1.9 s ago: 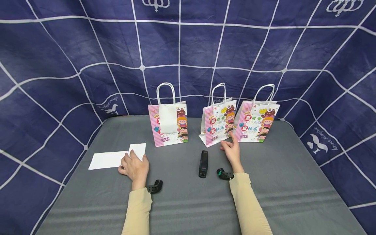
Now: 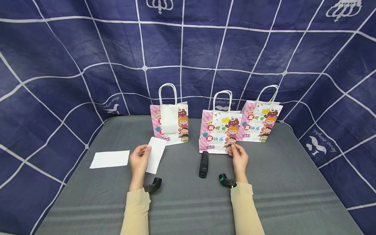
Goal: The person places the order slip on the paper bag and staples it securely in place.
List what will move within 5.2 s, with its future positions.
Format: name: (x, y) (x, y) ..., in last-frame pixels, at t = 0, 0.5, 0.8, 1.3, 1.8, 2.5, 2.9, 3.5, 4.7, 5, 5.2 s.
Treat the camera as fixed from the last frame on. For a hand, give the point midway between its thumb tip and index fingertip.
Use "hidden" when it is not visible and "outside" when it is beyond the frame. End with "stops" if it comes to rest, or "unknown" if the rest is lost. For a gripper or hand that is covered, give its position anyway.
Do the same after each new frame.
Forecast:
pink cartoon paper bag: (220, 132) (222, 126) (217, 123) (206, 123) (195, 127) (177, 136) (175, 141) (184, 153) (183, 159) (178, 157) (174, 156)
white order slip: (154, 155) (163, 152) (170, 150) (175, 147) (173, 146) (170, 144) (167, 146) (177, 149) (181, 155) (177, 153) (173, 151)
left hand: (145, 148) (152, 145) (159, 143) (164, 142) (159, 140) (154, 139) (152, 140) (164, 141) (170, 147) (167, 145) (162, 144)
right hand: (232, 145) (232, 142) (227, 140) (218, 141) (209, 143) (197, 151) (195, 154) (196, 151) (193, 151) (196, 149) (202, 145)

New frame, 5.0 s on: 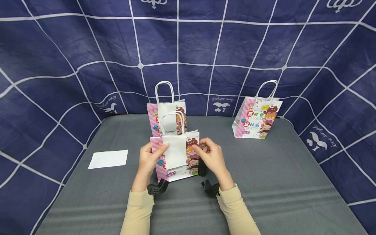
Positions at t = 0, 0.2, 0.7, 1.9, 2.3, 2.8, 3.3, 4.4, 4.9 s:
pink cartoon paper bag: (176, 157) (172, 155) (171, 155) (175, 154) (174, 154) (177, 154) (179, 156) (186, 158) (191, 160)
white order slip: (175, 152) (171, 151) (170, 151) (173, 150) (174, 150) (176, 150) (178, 151) (185, 153) (190, 155)
black stapler: (202, 167) (202, 167) (202, 167) (204, 162) (205, 158) (208, 154) (211, 147) (222, 143) (224, 145)
left hand: (164, 144) (159, 143) (158, 143) (162, 144) (162, 144) (164, 144) (167, 144) (175, 147) (180, 148)
right hand: (194, 148) (199, 143) (205, 144) (200, 155) (202, 154) (203, 149) (208, 142) (215, 143) (214, 144)

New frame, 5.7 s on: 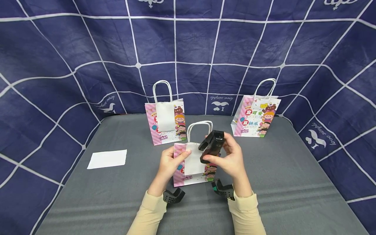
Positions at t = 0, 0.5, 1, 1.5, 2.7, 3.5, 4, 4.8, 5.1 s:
white order slip: (194, 159) (196, 160) (198, 161) (199, 163) (196, 166) (197, 167) stops
black stapler: (211, 146) (213, 145) (215, 144) (212, 144) (201, 148) (200, 148) (195, 144) (196, 140) (195, 140)
right hand: (207, 147) (209, 146) (209, 145) (206, 145) (193, 152) (195, 151) (213, 142) (197, 153) (196, 153)

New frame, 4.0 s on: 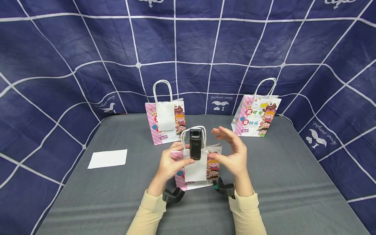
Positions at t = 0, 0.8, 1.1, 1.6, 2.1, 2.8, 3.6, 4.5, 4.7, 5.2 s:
pink cartoon paper bag: (196, 168) (195, 169) (195, 169) (195, 169) (193, 170) (192, 169) (192, 170) (190, 165) (185, 161) (173, 151)
white order slip: (196, 166) (195, 168) (195, 168) (195, 167) (192, 168) (191, 168) (193, 167) (187, 162) (184, 155) (171, 148)
black stapler: (196, 144) (196, 139) (195, 139) (195, 140) (193, 138) (194, 143) (195, 144) (208, 135) (214, 132) (217, 130)
left hand: (190, 157) (190, 155) (189, 155) (190, 154) (188, 154) (186, 154) (187, 154) (169, 161) (165, 152) (151, 143)
right hand: (213, 142) (198, 152) (196, 152) (196, 152) (194, 151) (194, 151) (195, 150) (205, 143) (210, 139) (223, 131)

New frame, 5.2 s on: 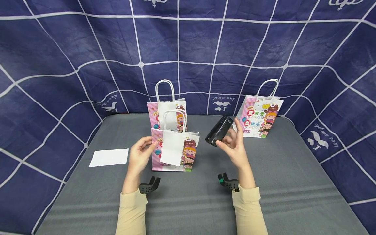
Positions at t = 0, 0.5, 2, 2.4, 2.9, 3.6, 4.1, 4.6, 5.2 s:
pink cartoon paper bag: (175, 151) (160, 146) (154, 141) stops
white order slip: (172, 148) (159, 143) (152, 138) stops
black stapler: (219, 131) (214, 138) (212, 150) stops
left hand: (152, 142) (137, 140) (126, 136) (124, 136) (122, 136) (117, 145) (113, 155) stops
right hand: (225, 132) (219, 137) (215, 147) (214, 149) (218, 145) (231, 142) (238, 143) (246, 142) (267, 136)

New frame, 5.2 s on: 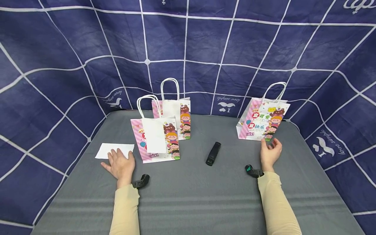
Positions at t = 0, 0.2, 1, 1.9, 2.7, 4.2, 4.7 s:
pink cartoon paper bag: (263, 119) (263, 119) (261, 121) (258, 128) (255, 125) (216, 131) (207, 136)
white order slip: (115, 151) (115, 150) (117, 150) (117, 145) (120, 148) (159, 156) (171, 161)
left hand: (118, 152) (119, 152) (120, 152) (110, 145) (104, 139) (150, 140) (163, 145)
right hand: (271, 140) (273, 138) (267, 138) (268, 147) (265, 146) (232, 145) (224, 151)

